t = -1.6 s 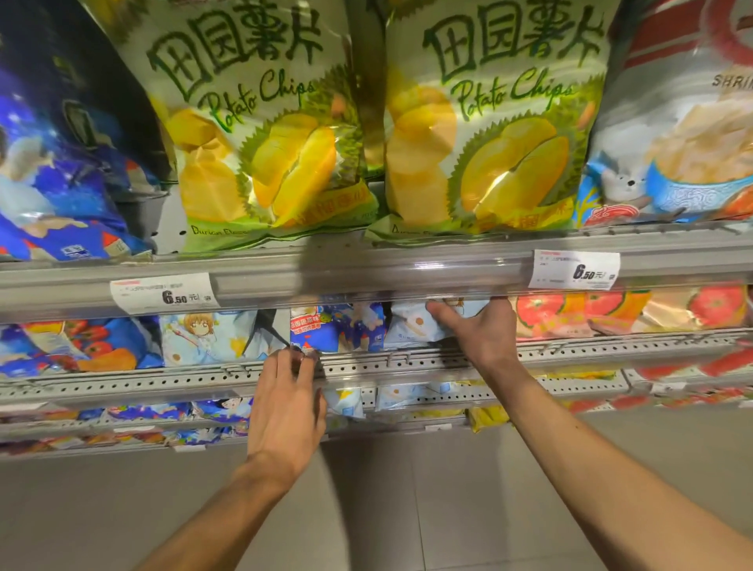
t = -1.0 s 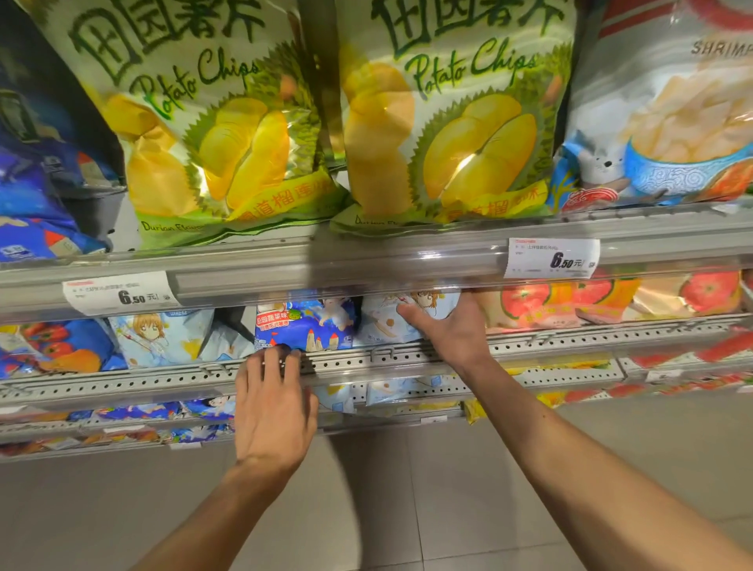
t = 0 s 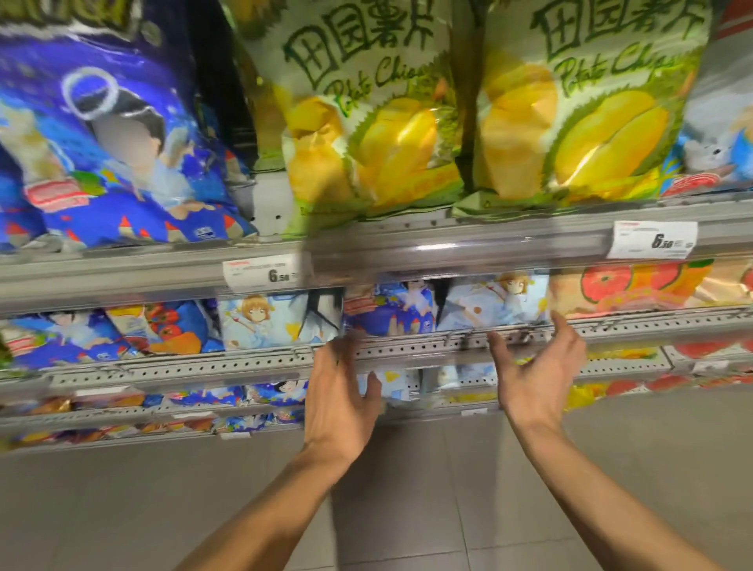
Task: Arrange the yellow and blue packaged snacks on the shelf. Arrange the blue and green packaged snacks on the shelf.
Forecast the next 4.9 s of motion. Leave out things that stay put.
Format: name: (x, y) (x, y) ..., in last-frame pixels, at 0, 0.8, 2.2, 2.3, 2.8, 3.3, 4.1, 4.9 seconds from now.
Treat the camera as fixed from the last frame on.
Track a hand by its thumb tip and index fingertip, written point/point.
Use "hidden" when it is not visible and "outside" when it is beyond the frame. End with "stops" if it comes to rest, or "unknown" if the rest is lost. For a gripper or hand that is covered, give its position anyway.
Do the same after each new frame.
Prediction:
dark blue Lonely God snack bag: (391, 307) (383, 307) (489, 340) (510, 340) (509, 353) (318, 372) (207, 321) (198, 321)
light blue cartoon snack bag: (265, 320) (274, 318) (366, 308) (383, 307) (383, 306) (380, 307) stops
left hand: (372, 377)/(360, 340) (273, 322)/(255, 290) (368, 307)/(343, 276) (387, 306)/(364, 280) (389, 315)/(366, 288) (218, 373)/(220, 359) (181, 415)/(162, 350) (150, 421)/(140, 369)
right hand: (490, 335)/(549, 315) (369, 304)/(410, 281) (464, 369)/(490, 351) (482, 374)/(507, 354) (480, 396)/(504, 367) (305, 417)/(341, 378) (241, 300)/(259, 304) (268, 339)/(308, 315)

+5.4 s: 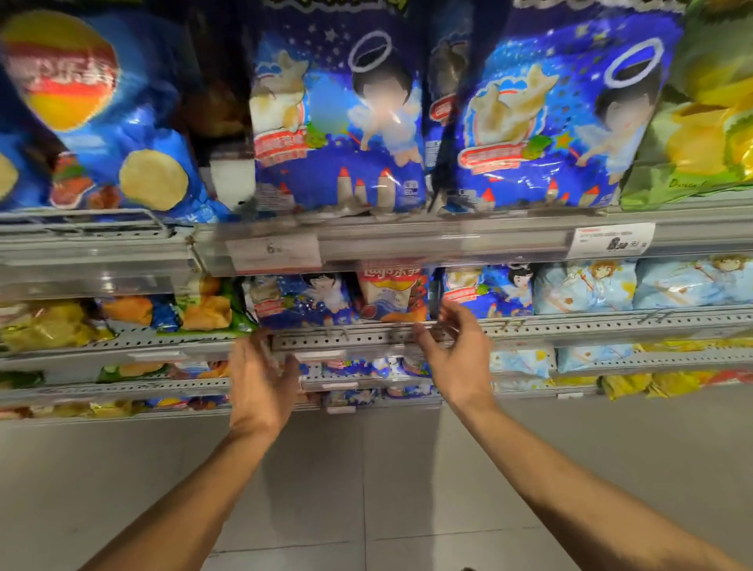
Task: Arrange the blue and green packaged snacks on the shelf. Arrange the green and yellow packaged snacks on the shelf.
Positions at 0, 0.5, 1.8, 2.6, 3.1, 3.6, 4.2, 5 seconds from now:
blue Lay's chip bag: (394, 292) (396, 291) (430, 299) (521, 326) (489, 342) (326, 342) (261, 295) (287, 297)
dark blue Lonely God snack bag: (300, 299) (313, 302) (316, 300) (397, 296) (385, 295) (392, 291) stops
left hand: (292, 357)/(278, 335) (311, 299)/(278, 276) (315, 288)/(283, 265) (406, 289)/(377, 294) (399, 305)/(384, 298) (232, 342)/(232, 334) (161, 365)/(169, 354) (172, 358)/(170, 350)
right hand: (414, 326)/(437, 305) (370, 301)/(405, 278) (409, 303)/(444, 290) (483, 346)/(510, 325) (459, 373)/(485, 342) (291, 375)/(338, 347) (251, 281)/(272, 274) (280, 298)/(309, 277)

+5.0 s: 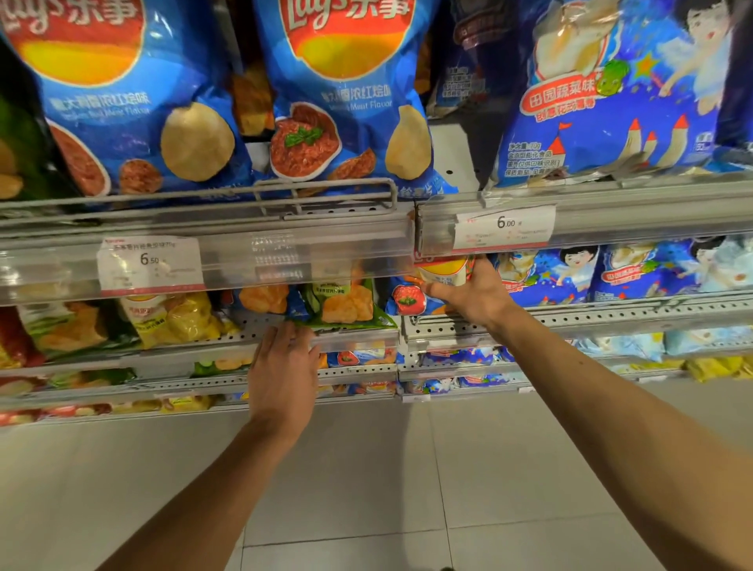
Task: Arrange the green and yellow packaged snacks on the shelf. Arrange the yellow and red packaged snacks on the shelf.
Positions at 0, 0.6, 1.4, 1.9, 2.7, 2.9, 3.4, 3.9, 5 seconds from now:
green Lay's cucumber chip bag: (344, 298) (344, 298) (333, 301) (342, 287) (349, 312) (359, 323) (347, 347) (420, 341) (291, 344)
blue Lay's chip bag: (265, 299) (265, 299) (272, 301) (272, 285) (266, 294) (273, 294) (284, 284) (309, 291) hidden
left hand: (313, 350)/(308, 342) (315, 354)/(306, 335) (268, 292)/(252, 267) (279, 290)/(256, 263) (267, 297)/(234, 278) (280, 294)/(243, 281) (287, 307)/(269, 298) (327, 305)/(299, 296) (187, 377)/(183, 354)
right hand: (421, 284)/(441, 260) (431, 314)/(456, 286) (312, 302)/(339, 288) (308, 297)/(357, 277) (336, 326)/(374, 294) (348, 346)/(381, 304) (355, 390)/(370, 330) (410, 391)/(437, 344) (266, 379)/(303, 351)

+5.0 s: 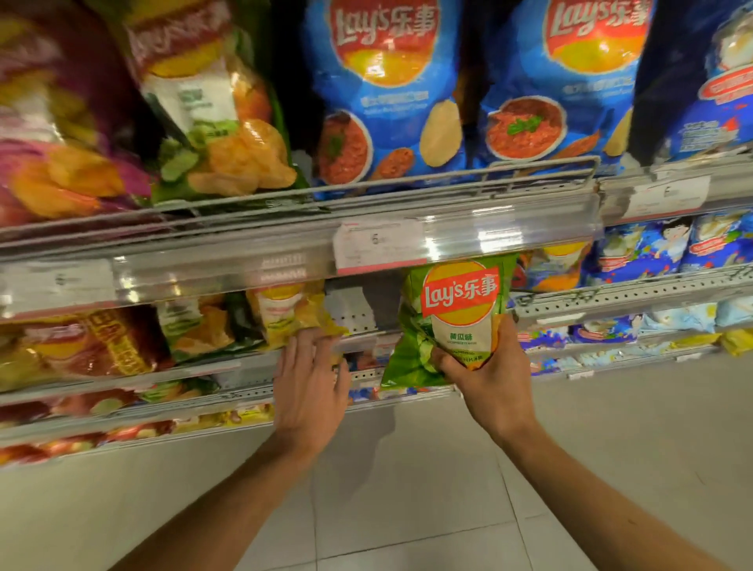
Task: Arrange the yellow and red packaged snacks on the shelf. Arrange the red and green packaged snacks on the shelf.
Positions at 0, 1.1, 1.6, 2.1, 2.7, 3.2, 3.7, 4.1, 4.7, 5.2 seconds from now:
green Lay's cucumber chip bag: (453, 320) (384, 300) stops
yellow Lay's chip bag: (294, 308) (294, 308) (294, 308) (294, 308) (285, 309) (282, 306) (281, 315) (353, 330) (380, 331) (290, 350)
green Lay's cucumber chip bag: (206, 325) (206, 325) (206, 325) (206, 325) (209, 324) (194, 322) (183, 325) (242, 312) (292, 306) (249, 319)
left hand: (339, 364)/(330, 344) (324, 391)/(306, 350) (281, 379)/(279, 352) (172, 345)/(152, 322) (214, 316)/(193, 302) (200, 311)/(188, 310) (198, 315)/(181, 322) (252, 309)/(228, 304) (316, 310)/(281, 289) (216, 365)/(208, 345)
right hand: (430, 355)/(469, 325) (370, 307)/(393, 270) (369, 314)/(406, 281) (284, 335)/(317, 304) (242, 321)/(304, 290) (251, 307)/(302, 290) (252, 319)/(306, 301) (323, 348)/(375, 316) (349, 359)/(398, 323) (249, 383)/(314, 341)

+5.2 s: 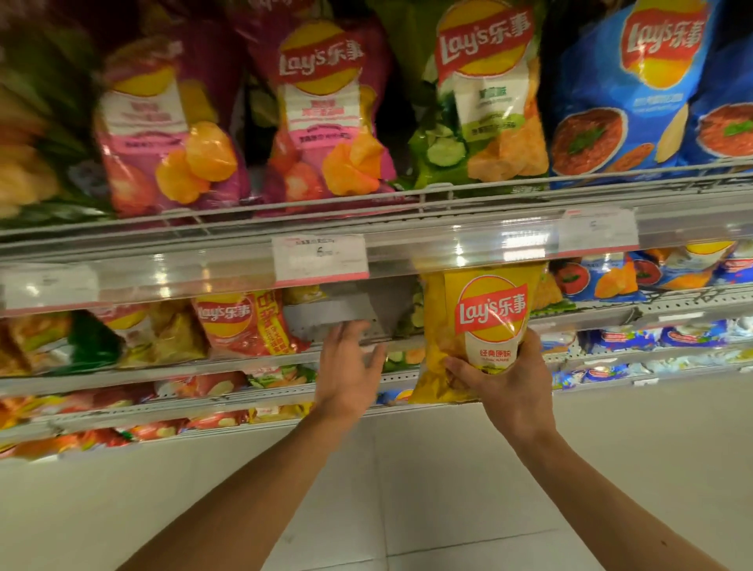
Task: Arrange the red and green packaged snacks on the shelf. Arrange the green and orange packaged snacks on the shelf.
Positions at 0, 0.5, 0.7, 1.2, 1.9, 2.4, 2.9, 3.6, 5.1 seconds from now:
yellow Lay's chip bag: (476, 330) (358, 318) (347, 309) (352, 310) (321, 313) stops
red Lay's chip bag: (245, 323) (245, 323) (245, 323) (245, 323) (245, 323) (245, 323) (247, 319) (247, 317) (377, 350)
yellow Lay's chip bag: (151, 333) (151, 333) (151, 333) (151, 333) (151, 333) (151, 333) (153, 329) (153, 328) (287, 311)
left hand: (383, 345)/(368, 327) (234, 397)/(223, 367) (238, 399)/(227, 369) (247, 404)/(230, 369) (180, 403)/(164, 380) (108, 359)/(98, 337) (170, 335)/(132, 304) (166, 329)/(139, 297) (308, 325)/(268, 296)
right hand: (442, 358)/(494, 323) (330, 331)/(383, 303) (323, 311)/(373, 289) (331, 312)/(382, 289) (316, 340)/(353, 312) (201, 350)/(262, 311) (208, 349)/(282, 298) (214, 331)/(279, 303) (338, 391)/(399, 359)

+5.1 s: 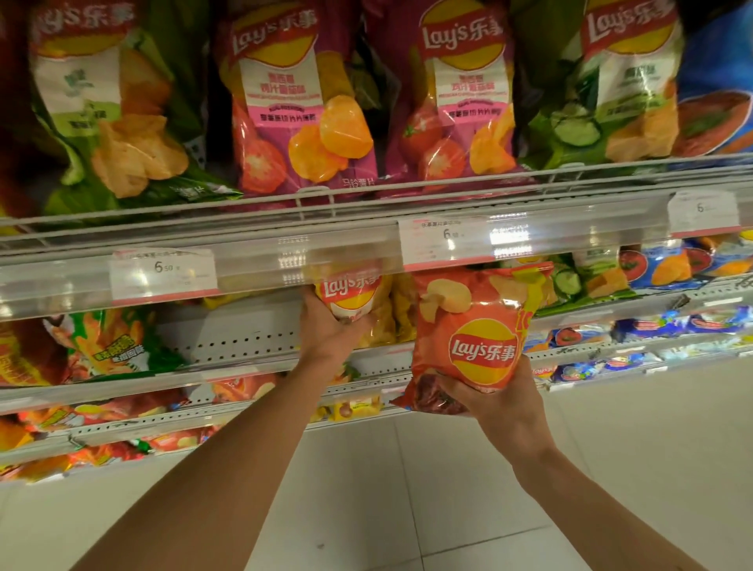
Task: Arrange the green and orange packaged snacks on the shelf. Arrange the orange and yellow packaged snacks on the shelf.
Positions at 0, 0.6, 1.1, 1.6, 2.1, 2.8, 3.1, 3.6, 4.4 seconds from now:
red Lay's chip bag: (471, 339) (316, 360) (232, 317) (232, 317) (218, 324) (183, 332) stops
green snack bag with cartoon chef: (112, 343) (112, 343) (112, 343) (112, 343) (112, 343) (112, 343) (112, 343) (113, 335) (94, 354)
red Lay's chip bag: (26, 353) (26, 353) (26, 353) (26, 353) (26, 353) (26, 353) (26, 353) (25, 347) outside
left hand: (381, 317)/(333, 290) (210, 384)/(204, 358) (191, 420)/(179, 369) (195, 422)/(179, 372) (141, 430)/(136, 390) outside outside (26, 346)/(1, 309) outside
right hand: (435, 381)/(485, 348) (274, 408)/(343, 366) (197, 330)/(271, 304) (196, 333)/(268, 309) (198, 355)/(268, 315) (82, 386)/(135, 354) (91, 367)/(147, 336) (76, 354)/(150, 316) (61, 382)/(128, 350)

